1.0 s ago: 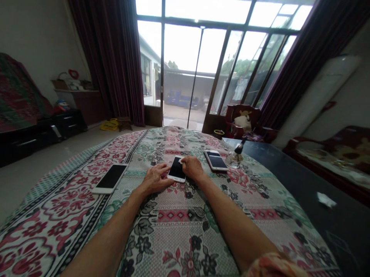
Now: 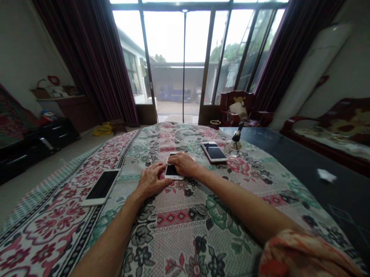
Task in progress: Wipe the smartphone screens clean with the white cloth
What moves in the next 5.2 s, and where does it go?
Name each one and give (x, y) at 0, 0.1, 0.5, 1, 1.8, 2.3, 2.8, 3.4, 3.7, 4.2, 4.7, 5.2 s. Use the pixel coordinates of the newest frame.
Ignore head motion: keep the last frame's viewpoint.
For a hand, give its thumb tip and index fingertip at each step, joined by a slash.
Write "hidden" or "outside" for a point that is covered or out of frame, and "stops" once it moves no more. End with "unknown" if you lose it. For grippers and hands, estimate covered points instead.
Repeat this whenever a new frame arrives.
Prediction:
white cloth: (168, 160) (167, 163) (166, 167) (166, 169) (177, 155) (172, 167) (169, 173) (177, 153) (174, 154) (169, 165) (166, 173) (173, 159)
left hand: (171, 180)/(168, 168) (171, 180)/(168, 168) (172, 180)/(168, 165) (170, 179)/(168, 165) (172, 178)/(171, 168) (172, 183)/(172, 175) (167, 181)/(170, 170) stops
right hand: (175, 165)/(168, 167) (175, 167)/(166, 169) (175, 170)/(165, 173) (174, 170)/(165, 172) (182, 160)/(177, 159) (178, 170)/(174, 174) (183, 177)/(176, 183) (184, 158)/(178, 159) (180, 159)/(175, 158) (178, 171)/(171, 174) (174, 178)/(169, 179) (180, 161)/(177, 164)

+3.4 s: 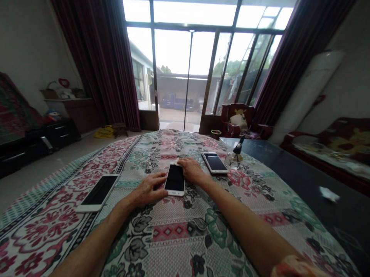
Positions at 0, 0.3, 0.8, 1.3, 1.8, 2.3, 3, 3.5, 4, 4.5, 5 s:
white cloth: (177, 161) (175, 162) (168, 173) (165, 181) (173, 167) (175, 165) (177, 161) (171, 175) (173, 173) (172, 165) (168, 188)
right hand: (184, 167)/(178, 167) (180, 167)/(175, 167) (177, 180)/(170, 183) (173, 187)/(167, 188) (180, 170)/(176, 172) unknown

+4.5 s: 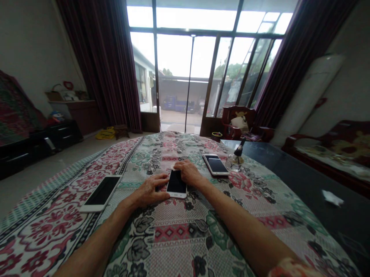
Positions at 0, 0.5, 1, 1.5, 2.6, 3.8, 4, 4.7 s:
white cloth: (173, 167) (170, 189) (180, 164) (173, 171) (175, 167) (176, 166) (174, 171) (175, 171)
right hand: (181, 172)/(174, 172) (180, 193)/(171, 196) (186, 170)/(180, 169) (181, 178)/(174, 180) (182, 172)/(177, 174) (185, 171)/(176, 170) (182, 177)/(174, 177) (184, 176)/(176, 178)

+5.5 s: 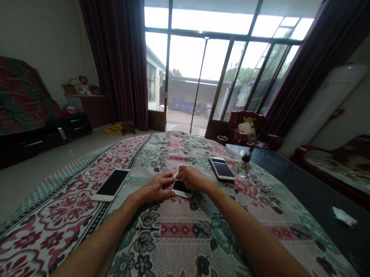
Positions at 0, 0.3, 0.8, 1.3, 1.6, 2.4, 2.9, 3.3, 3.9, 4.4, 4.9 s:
white cloth: (176, 176) (184, 166) (179, 171) (174, 184) (177, 188) (180, 189) (189, 178) (186, 168) (177, 170) (174, 184) (185, 174)
left hand: (174, 194)/(179, 185) (173, 194)/(178, 184) (174, 194)/(179, 184) (173, 194)/(178, 177) (174, 194)/(178, 180) (176, 194)/(177, 178) (176, 194)/(179, 180) (176, 194)/(179, 180) (176, 194)/(175, 176) (176, 195)/(176, 179) (176, 194)/(179, 182)
right hand: (186, 180)/(179, 184) (192, 172)/(183, 173) (186, 175)/(179, 177) (180, 190)/(174, 191) (188, 195)/(177, 195) (189, 194)/(179, 192) (196, 183)/(186, 178) (193, 172)/(185, 169) (185, 173)/(176, 172) (181, 189)/(171, 187) (193, 179)/(182, 176)

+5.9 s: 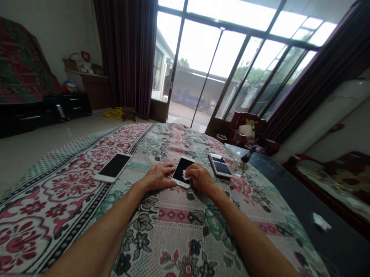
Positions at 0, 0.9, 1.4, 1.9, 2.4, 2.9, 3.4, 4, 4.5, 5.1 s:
white cloth: (186, 175) (178, 173) (185, 165) (188, 162) (189, 166) (195, 173) (192, 174) (189, 177) (193, 170) (199, 172)
right hand: (192, 175)/(184, 178) (186, 179)/(176, 177) (191, 171)/(184, 168) (192, 171)/(185, 166) (197, 174)/(187, 167) (198, 166)/(195, 161) (193, 166)/(192, 159) (194, 177)/(186, 175) (199, 168)/(195, 169) (204, 172)/(201, 174)

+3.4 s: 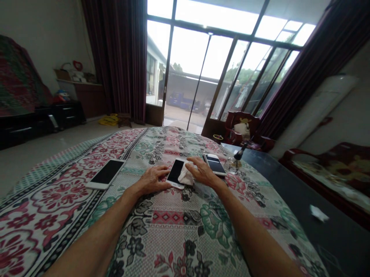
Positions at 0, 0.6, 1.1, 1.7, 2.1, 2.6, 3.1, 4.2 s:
white cloth: (186, 175) (184, 177) (186, 170) (192, 172) (195, 155) (177, 175) (179, 166) (179, 182)
right hand: (186, 166)/(185, 160) (188, 177)/(180, 175) (192, 168)/(189, 170) (197, 171)/(195, 173) (198, 158)/(194, 154) (181, 179)/(176, 178) (180, 166)/(179, 170) (183, 186)/(175, 184)

